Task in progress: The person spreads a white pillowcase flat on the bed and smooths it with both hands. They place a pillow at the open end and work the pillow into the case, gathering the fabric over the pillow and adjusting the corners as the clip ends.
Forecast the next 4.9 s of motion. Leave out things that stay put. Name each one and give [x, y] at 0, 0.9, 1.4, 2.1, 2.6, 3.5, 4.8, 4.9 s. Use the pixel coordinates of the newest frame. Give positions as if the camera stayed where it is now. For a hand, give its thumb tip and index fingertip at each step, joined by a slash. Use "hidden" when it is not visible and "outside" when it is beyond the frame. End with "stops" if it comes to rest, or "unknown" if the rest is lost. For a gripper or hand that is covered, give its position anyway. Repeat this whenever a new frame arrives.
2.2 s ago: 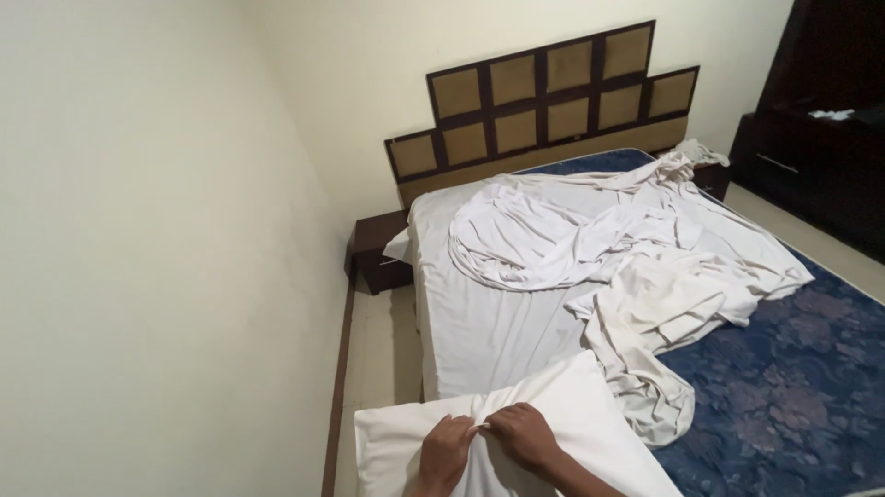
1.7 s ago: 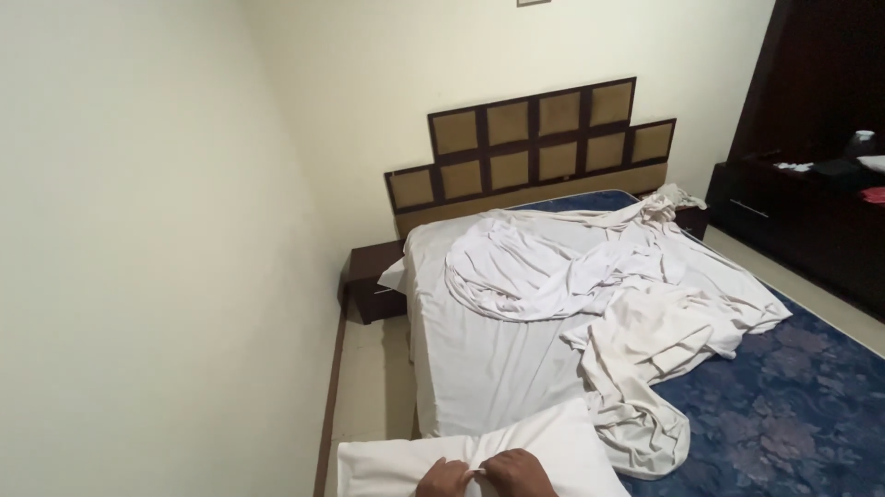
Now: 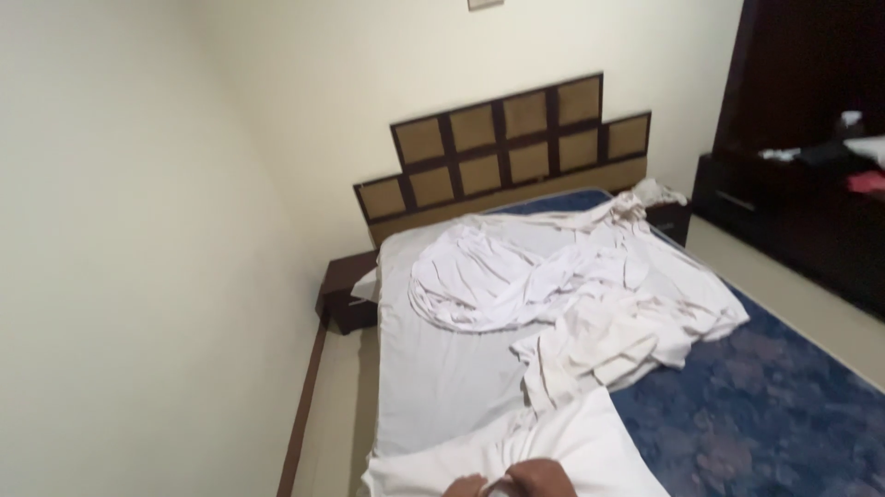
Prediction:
white pillow in pillowcase: [519, 469] outside outside [582, 496] outside outside outside outside
right hand: [504, 486]/[519, 487] outside outside outside/[600, 496] outside outside outside outside

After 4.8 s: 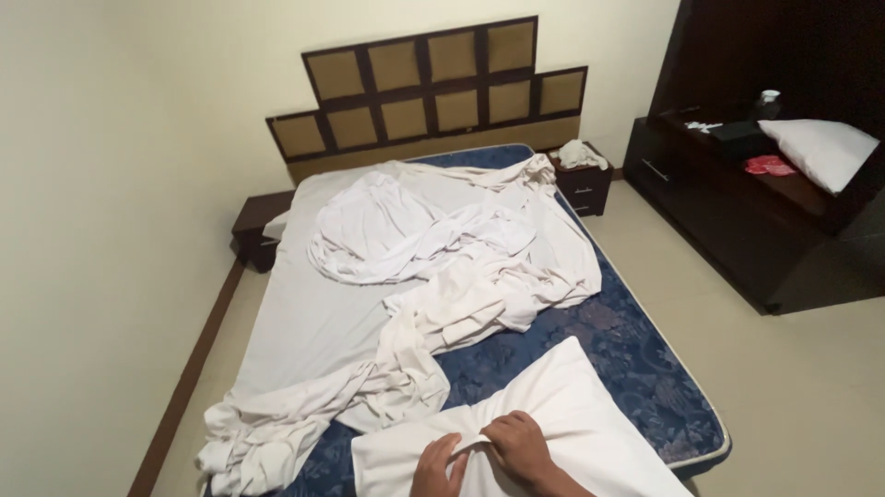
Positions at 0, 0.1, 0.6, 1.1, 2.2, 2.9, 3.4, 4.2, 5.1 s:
white pillow in pillowcase: [509, 453] [507, 458] [488, 465] [562, 426] [586, 454] [618, 473] [693, 445] [718, 465] [761, 473]
left hand: [462, 457]/[458, 440] [460, 459]/[459, 446] [466, 449]/[468, 438] [530, 412]/[531, 404] [557, 439]/[557, 431] [591, 447]/[591, 440] [664, 420]/[661, 410] [689, 441]/[689, 431] [743, 449]/[741, 442]
right hand: [483, 447]/[485, 438] [481, 452]/[484, 443] [497, 445]/[500, 440] [566, 404]/[566, 401] [595, 434]/[594, 428] [621, 440]/[620, 437] [691, 412]/[687, 407] [710, 437]/[706, 430] [758, 444]/[752, 438]

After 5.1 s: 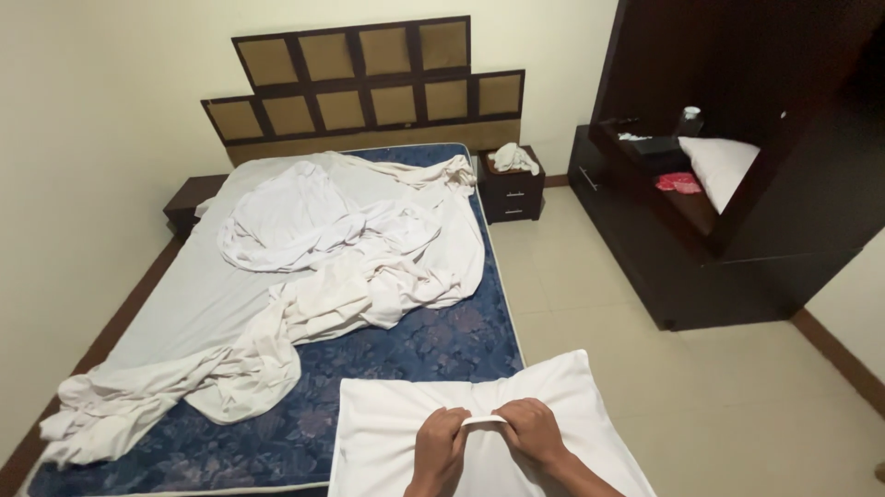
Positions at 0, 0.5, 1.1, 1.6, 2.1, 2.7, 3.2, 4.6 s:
white pillow in pillowcase: [484, 447] [580, 436] [615, 445] [611, 441] [654, 401] [683, 357] [648, 309] [590, 194]
left hand: [466, 423]/[469, 418] [560, 413]/[560, 409] [594, 420]/[593, 414] [595, 413]/[596, 406] [637, 370]/[636, 367] [662, 330]/[660, 323] [633, 284]/[631, 283] [579, 174]/[578, 174]
right hand: [498, 423]/[498, 417] [583, 412]/[582, 409] [612, 419]/[610, 416] [622, 415]/[619, 411] [661, 373]/[657, 371] [687, 331]/[682, 328] [650, 294]/[648, 293] [593, 186]/[593, 186]

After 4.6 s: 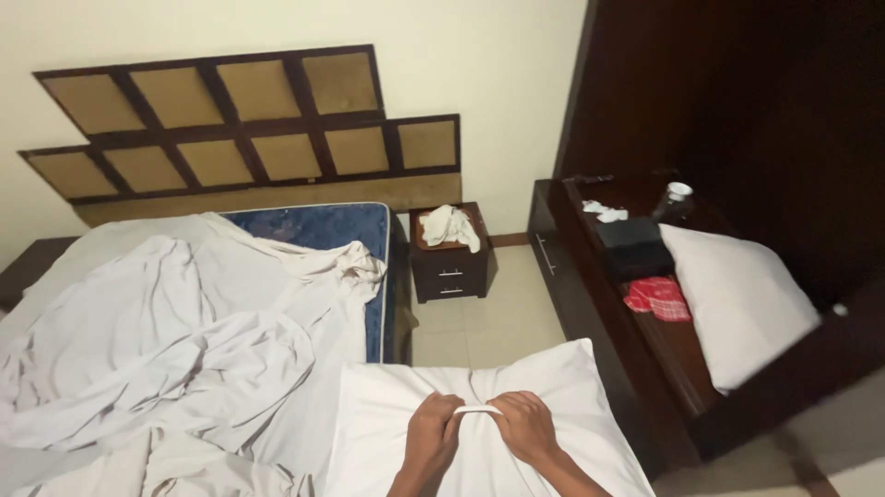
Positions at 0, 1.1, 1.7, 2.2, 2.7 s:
white pillow in pillowcase: [478, 442] [446, 314] [443, 281] [459, 235] [467, 212]
left hand: [460, 411]/[462, 405] [433, 290]/[436, 288] [433, 258]/[437, 255] [445, 219]/[448, 216] [451, 199]/[454, 197]
right hand: [491, 411]/[492, 407] [460, 295]/[460, 292] [456, 261]/[457, 259] [467, 217]/[466, 216] [472, 200]/[472, 199]

